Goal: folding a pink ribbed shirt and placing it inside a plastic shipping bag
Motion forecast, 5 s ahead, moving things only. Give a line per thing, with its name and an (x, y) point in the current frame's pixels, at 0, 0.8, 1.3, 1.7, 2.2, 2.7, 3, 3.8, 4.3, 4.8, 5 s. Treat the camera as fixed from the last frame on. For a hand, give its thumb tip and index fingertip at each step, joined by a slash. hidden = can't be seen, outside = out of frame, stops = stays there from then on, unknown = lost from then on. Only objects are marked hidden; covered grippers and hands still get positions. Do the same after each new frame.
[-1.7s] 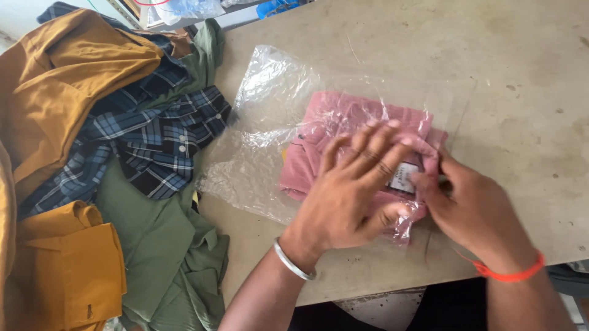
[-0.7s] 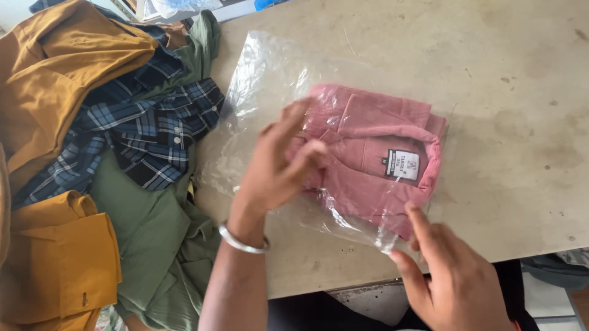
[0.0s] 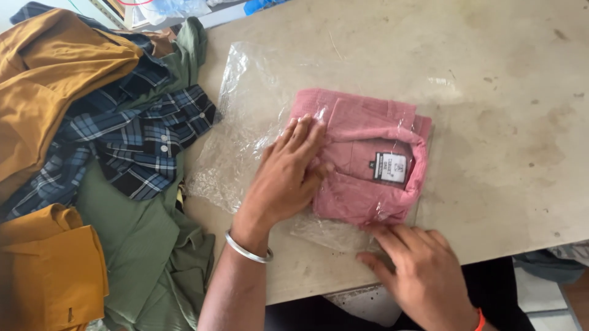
pink ribbed shirt: (357, 156) (384, 119) (342, 116) (357, 80) (344, 145) (349, 145) (347, 144) (354, 157) (360, 153) stops
clear plastic bag: (313, 152) (397, 178) (368, 157) (349, 119) (338, 111) (343, 118) (341, 119) (349, 127) (358, 130) stops
left hand: (326, 165)/(319, 118) (280, 130)/(263, 119) (272, 142)/(273, 129) (205, 123)/(199, 115) (223, 104)/(199, 83) (334, 151)/(320, 107) (325, 139)/(300, 91) (326, 149)/(306, 106) (293, 120)/(267, 98) (292, 126)/(270, 108) (284, 126)/(273, 104)
right hand: (362, 257)/(375, 227) (443, 98)/(446, 94) (398, 73)/(393, 71) unknown

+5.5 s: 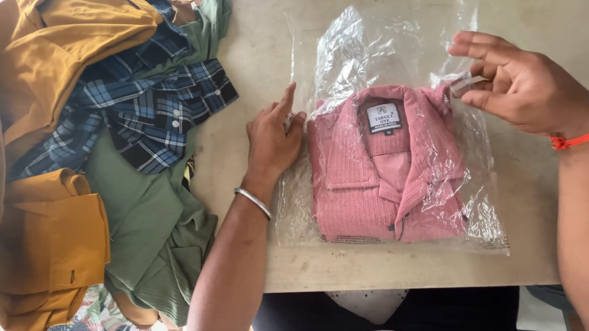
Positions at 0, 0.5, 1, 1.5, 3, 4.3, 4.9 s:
pink ribbed shirt: (387, 165) (384, 164) (382, 162) (382, 148) (382, 149) (378, 144) (376, 144)
clear plastic bag: (388, 133) (387, 132) (384, 133) (382, 151) (386, 154) (378, 145) (376, 144)
left hand: (300, 115)/(290, 82) (290, 111)/(290, 88) (286, 109)/(277, 88) (271, 101)/(264, 96) (325, 141)/(272, 94) (323, 132)/(274, 81) (320, 130)/(267, 79)
right hand: (466, 96)/(454, 48) (475, 90)/(479, 28) (465, 97)/(452, 58) (489, 71)/(492, 67) (443, 101)/(486, 41) (362, 159)/(358, 99) (384, 109)/(397, 66)

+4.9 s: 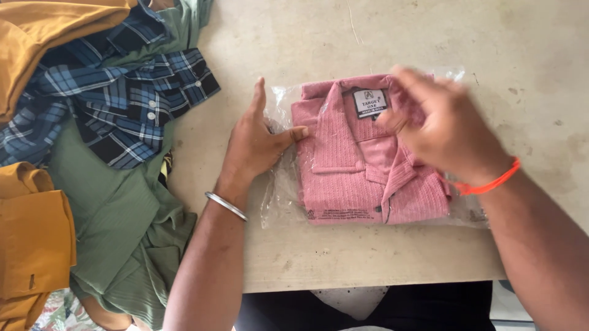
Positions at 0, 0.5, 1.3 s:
pink ribbed shirt: (370, 152) (374, 160) (331, 215)
clear plastic bag: (370, 152) (376, 164) (336, 222)
left hand: (313, 136)/(258, 80) (265, 212)/(264, 216) (263, 286)/(262, 260)
right hand: (379, 118)/(392, 73) (423, 96)/(442, 68) (400, 155)/(375, 148)

